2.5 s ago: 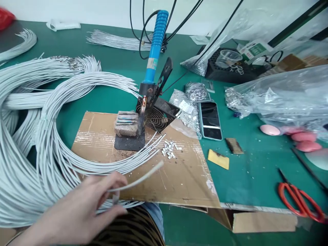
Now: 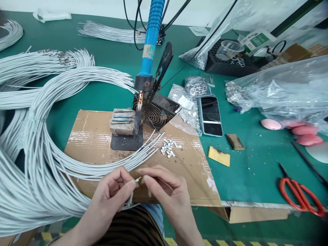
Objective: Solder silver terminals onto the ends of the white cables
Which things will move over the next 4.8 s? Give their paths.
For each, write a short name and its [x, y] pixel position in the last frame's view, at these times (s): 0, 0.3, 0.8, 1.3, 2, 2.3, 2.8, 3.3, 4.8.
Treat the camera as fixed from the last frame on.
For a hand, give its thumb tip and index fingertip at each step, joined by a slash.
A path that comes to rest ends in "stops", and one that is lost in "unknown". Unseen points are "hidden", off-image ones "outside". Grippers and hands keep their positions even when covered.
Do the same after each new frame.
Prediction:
white cable: [133, 182] [133, 182] [132, 184] [125, 189] [132, 183] [122, 184] [127, 186] [121, 176] [121, 179]
small silver terminal: hidden hidden hidden hidden hidden hidden hidden [171, 152] [143, 178]
thin solder wire: [165, 184] [168, 194] [172, 198] [173, 196] [161, 196] [168, 191] [157, 182] [204, 176] [173, 200]
left hand: [135, 177]/[129, 192] [135, 178]/[128, 192] [137, 180]/[129, 192] [138, 182]/[129, 195] [137, 175]/[134, 188] [137, 176]/[134, 182] [144, 181]/[138, 185] [138, 168]/[132, 172] [140, 171]/[134, 175]
right hand: [145, 175]/[140, 174] [139, 181]/[133, 177] [141, 183]/[135, 180] [141, 185]/[137, 194] [142, 183]/[138, 189] [148, 177]/[143, 186] [148, 176]/[149, 189] [173, 152]/[172, 153] [146, 178]/[139, 172]

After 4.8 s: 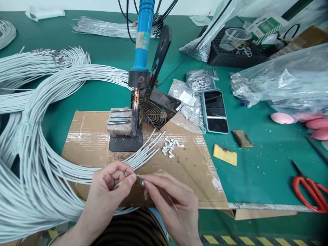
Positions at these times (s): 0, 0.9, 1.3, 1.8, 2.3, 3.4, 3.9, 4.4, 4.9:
white cable: [119, 184] [122, 183] [122, 181] [121, 173] [115, 163] [115, 152] [117, 147] stops
small silver terminal: [142, 182] [143, 177] [142, 176] [140, 167] [134, 154] [133, 143] [133, 140] stops
thin solder wire: [175, 208] [179, 195] [178, 193] [163, 171] [155, 167] [161, 167] [163, 162] stops
left hand: [138, 175]/[133, 179] [143, 181]/[137, 183] [137, 175]/[135, 181] [137, 168]/[134, 172] [132, 155]/[130, 160] [131, 145]/[128, 149] [133, 140]/[130, 143] stops
right hand: [145, 182]/[137, 177] [146, 174]/[142, 173] [144, 173]/[140, 171] [166, 167]/[153, 155] [160, 159]/[158, 175] [143, 148]/[146, 158] [145, 144]/[148, 153] stops

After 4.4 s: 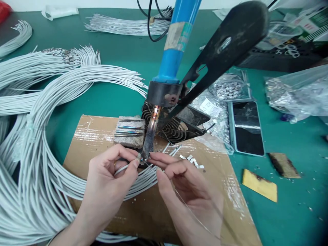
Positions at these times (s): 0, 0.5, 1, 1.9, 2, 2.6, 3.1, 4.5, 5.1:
thin solder wire: [183, 201] [184, 202] [184, 204] [185, 206] stops
right hand: [157, 168]/[163, 184] [157, 168]/[163, 184] [157, 168]/[161, 182] [157, 167]/[160, 183] [156, 168]/[159, 183] [156, 168]/[159, 182] [155, 168]/[159, 182] [154, 169]/[157, 182] [153, 168]/[156, 180]

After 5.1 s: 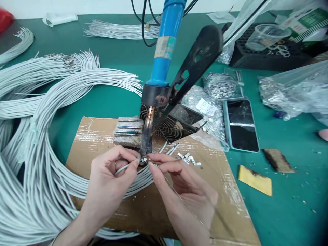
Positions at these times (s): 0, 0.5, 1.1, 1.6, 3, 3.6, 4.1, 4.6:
white cable: [122, 168] [122, 168] [121, 168] [123, 184] [144, 208] [153, 213] stops
small silver terminal: [143, 160] [143, 159] [142, 160] [145, 172] [157, 198] [163, 199] stops
thin solder wire: [180, 200] [179, 199] [178, 199] [211, 206] [194, 223] [231, 204] [232, 206] [225, 222]
left hand: [140, 161]/[139, 165] [140, 161]/[139, 165] [139, 161]/[139, 165] [145, 179]/[139, 184] [150, 212]/[146, 223] [117, 199]/[119, 194] [112, 200]/[111, 200] unknown
right hand: [151, 164]/[154, 175] [151, 165]/[153, 175] [150, 165]/[151, 175] [212, 173]/[176, 177] [169, 184]/[163, 209] [248, 191]/[204, 194] [237, 186]/[200, 193] [185, 175]/[185, 176]

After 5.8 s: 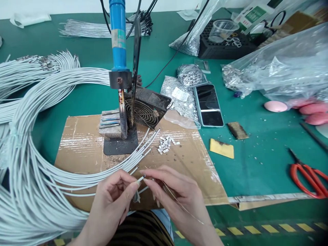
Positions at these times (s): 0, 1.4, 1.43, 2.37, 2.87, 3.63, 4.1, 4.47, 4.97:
white cable: [136, 182] [137, 188] [137, 188] [137, 185] [132, 209] [137, 218] [136, 212] [133, 205] [141, 194]
small silver terminal: [144, 178] [149, 182] [149, 182] [174, 162] stops
thin solder wire: [175, 199] [183, 200] [183, 199] hidden hidden [202, 242] [205, 232] hidden hidden
red-handled scissors: [306, 175] [306, 175] [306, 175] [326, 178] [283, 216] outside [189, 234] [239, 202] [301, 162]
left hand: [139, 179]/[136, 192] [139, 186]/[140, 196] [139, 186]/[140, 196] [150, 184]/[144, 191] [143, 206]/[144, 210] [146, 219]/[146, 213] [146, 213]/[149, 210] [141, 199]/[134, 208] [152, 189]/[150, 202]
right hand: [146, 179]/[137, 173] [151, 181]/[144, 181] [150, 181]/[144, 182] [303, 156]/[304, 170] [240, 184]/[245, 194] [164, 217]/[188, 235] [171, 202]/[199, 227] unknown

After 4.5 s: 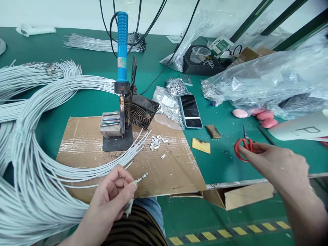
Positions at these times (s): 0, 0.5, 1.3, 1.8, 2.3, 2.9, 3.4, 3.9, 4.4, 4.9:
white cable: [131, 184] [137, 179] [133, 174] [137, 184] [135, 179] [128, 186] [130, 184] [130, 177] [133, 176] [129, 172]
thin solder wire: hidden hidden [165, 183] [168, 181] [168, 187] [176, 191] [174, 180] [168, 184] [163, 187] [188, 179]
red-handled scissors: [205, 173] [242, 147] stops
left hand: [137, 178]/[131, 189] [146, 174]/[144, 186] [139, 169]/[132, 183] [141, 180]/[136, 191] [140, 175]/[135, 187] [140, 177]/[136, 193] [140, 181]/[138, 187] [139, 166]/[131, 178] [141, 168]/[133, 181] [141, 164]/[129, 173]

